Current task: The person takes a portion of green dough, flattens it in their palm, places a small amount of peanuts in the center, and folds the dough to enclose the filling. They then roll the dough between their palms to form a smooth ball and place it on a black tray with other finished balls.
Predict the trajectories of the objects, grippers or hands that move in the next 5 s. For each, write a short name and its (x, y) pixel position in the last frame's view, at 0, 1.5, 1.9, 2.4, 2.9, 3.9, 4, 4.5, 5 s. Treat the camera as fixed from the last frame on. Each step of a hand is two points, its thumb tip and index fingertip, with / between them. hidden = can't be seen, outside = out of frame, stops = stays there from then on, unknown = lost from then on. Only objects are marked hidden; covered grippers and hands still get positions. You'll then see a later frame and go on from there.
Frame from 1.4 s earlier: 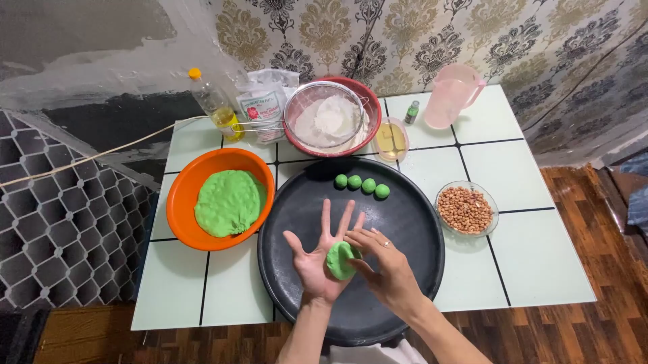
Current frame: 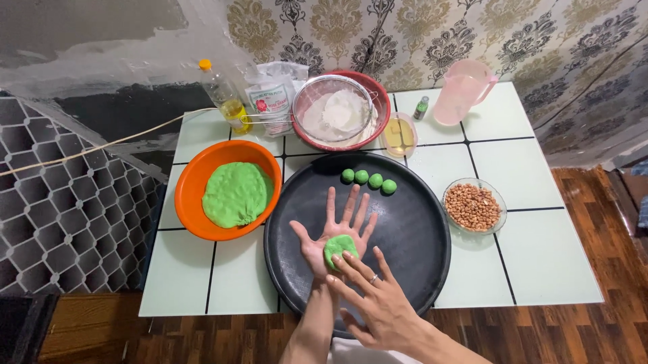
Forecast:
small piece of green dough: (340, 252) (336, 250) (342, 244) (348, 254) (355, 257) (368, 231) (368, 228) (360, 231) (363, 238)
left hand: (290, 221)/(332, 185) (288, 218)/(332, 183) (290, 217)/(333, 180) (306, 212)/(354, 186) (320, 209)/(364, 195) (352, 227)/(358, 223) (354, 231)/(357, 216) (356, 222)/(352, 218) (360, 234)/(361, 220)
right hand: (343, 316)/(326, 277) (345, 292)/(334, 246) (337, 296)/(322, 249) (351, 253)/(344, 230) (359, 262)/(351, 232) (374, 224)/(382, 205) (373, 225)/(376, 207) (356, 244)/(367, 205) (364, 232)/(363, 211)

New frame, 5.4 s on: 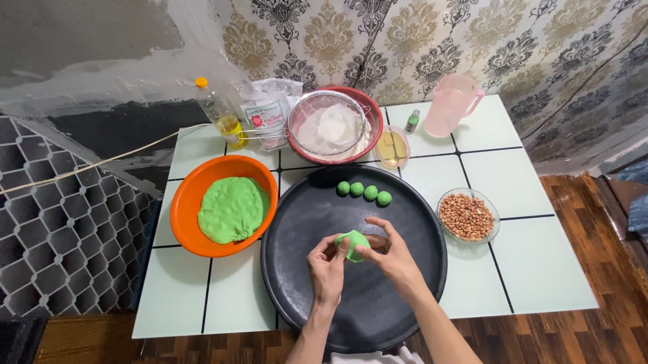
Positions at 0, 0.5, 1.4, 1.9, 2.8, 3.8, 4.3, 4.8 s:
small piece of green dough: (353, 246) (363, 252) (365, 258) (357, 255) (339, 280) (331, 263) (326, 272) (330, 271)
left hand: (348, 239)/(348, 237) (360, 263)/(341, 234) (356, 256)/(343, 235) (345, 242)/(345, 244) (294, 245)/(347, 222) (287, 247)/(332, 215) (279, 246)/(328, 215) (274, 248)/(328, 212)
right hand: (356, 247)/(363, 222) (363, 243)/(368, 221) (367, 250)/(368, 227) (369, 245)/(373, 230) (332, 259)/(331, 257) (329, 303)/(317, 272) (348, 311)/(325, 272) (346, 319)/(322, 294)

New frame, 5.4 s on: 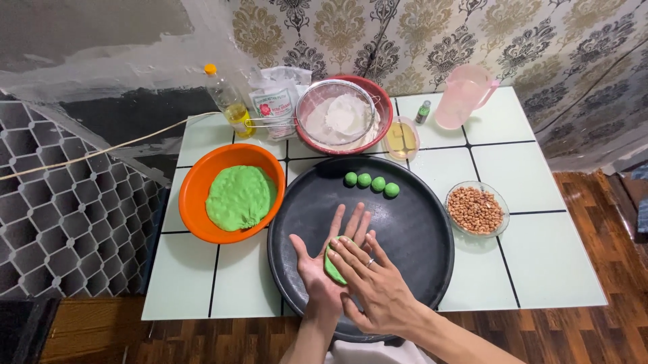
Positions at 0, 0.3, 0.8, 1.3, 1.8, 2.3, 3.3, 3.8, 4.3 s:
small piece of green dough: (337, 261) (339, 251) (342, 255) (345, 252) (348, 259) (344, 256) (357, 259) (366, 263) (360, 264)
left hand: (290, 232)/(342, 204) (287, 232)/(334, 196) (290, 234)/(332, 199) (289, 233)/(333, 196) (298, 233)/(350, 199) (295, 233)/(348, 201) (324, 227)/(360, 212) (338, 230)/(371, 218) (334, 231)/(365, 221)
right hand: (341, 296)/(327, 251) (330, 310)/(316, 266) (340, 296)/(330, 253) (344, 309)/(324, 264) (357, 298)/(343, 252) (354, 295)/(342, 252) (497, 222)/(496, 215) (470, 218)/(467, 214) (482, 221)/(476, 215)

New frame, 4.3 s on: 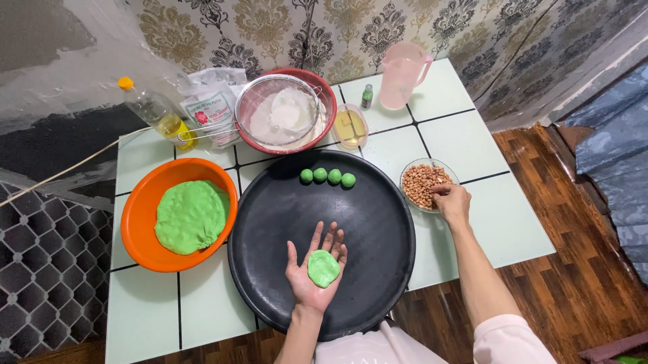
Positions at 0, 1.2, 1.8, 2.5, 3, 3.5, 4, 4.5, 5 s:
small piece of green dough: (323, 268) (316, 257) (313, 260) (312, 259) (310, 258) (305, 257) (310, 259) (309, 257) (316, 257)
left hand: (290, 240)/(322, 222) (279, 234)/(312, 208) (277, 235)/(311, 209) (269, 237)/(299, 207) (269, 239)/(297, 208) (262, 240)/(290, 208) (267, 241)/(297, 209) (267, 241)/(301, 210) (270, 241)/(305, 209)
right hand: (438, 196)/(432, 191) (321, 260)/(320, 252) (331, 257)/(319, 260) (323, 256)/(320, 251) (323, 258)/(319, 254) (316, 272)/(314, 252) (315, 280)/(310, 273) (318, 267)/(306, 261) (317, 262)/(305, 236)

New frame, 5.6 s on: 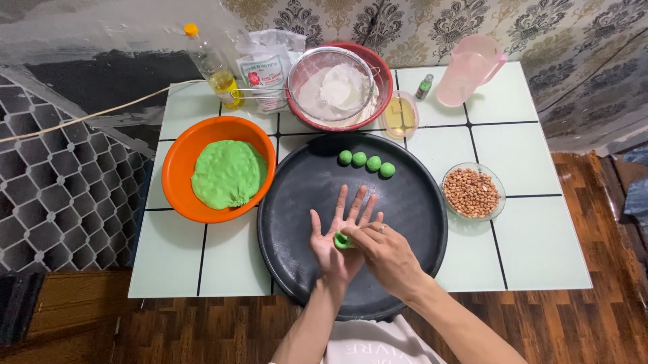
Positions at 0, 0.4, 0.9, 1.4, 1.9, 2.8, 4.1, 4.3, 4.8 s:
small piece of green dough: (344, 240) (343, 243) (356, 261) (352, 255) (344, 243) (341, 242) (342, 240) (344, 240) (348, 245)
left hand: (307, 207)/(343, 185) (311, 208)/(356, 195) (326, 210)/(380, 220) (316, 207)/(375, 208) (298, 209)/(350, 188) (294, 216)/(335, 189) (292, 219)/(327, 188) (300, 217)/(336, 189) (310, 205)/(352, 190)
right hand: (357, 239)/(344, 231) (356, 255)/(337, 231) (365, 261)/(345, 258) (371, 252)/(350, 254) (350, 247)/(347, 240) (351, 247)/(341, 230) (343, 248)/(347, 229) (350, 240)/(350, 234) (355, 251)/(350, 239)

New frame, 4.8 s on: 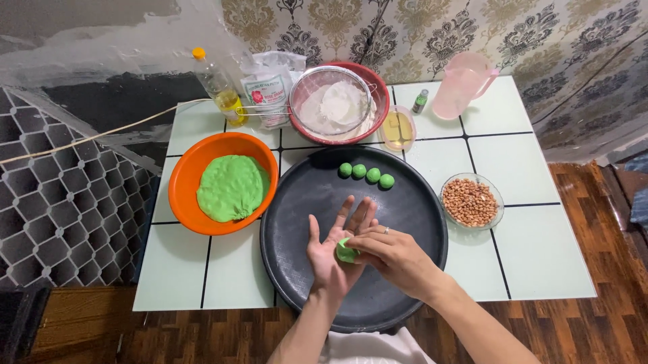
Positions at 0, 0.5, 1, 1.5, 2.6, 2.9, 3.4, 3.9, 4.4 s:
left hand: (310, 213)/(350, 198) (318, 214)/(362, 202) (311, 214)/(352, 198) (303, 218)/(341, 196) (303, 220)/(335, 199) (305, 219)/(338, 200) (307, 216)/(342, 199) (301, 216)/(336, 198) (305, 216)/(342, 199)
right hand: (354, 257)/(348, 245) (357, 253)/(344, 246) (346, 257)/(343, 244) (333, 262)/(342, 242) (347, 255)/(353, 231) (351, 245)/(347, 233) (345, 252)/(345, 229) (351, 252)/(349, 232) (352, 251)/(353, 237)

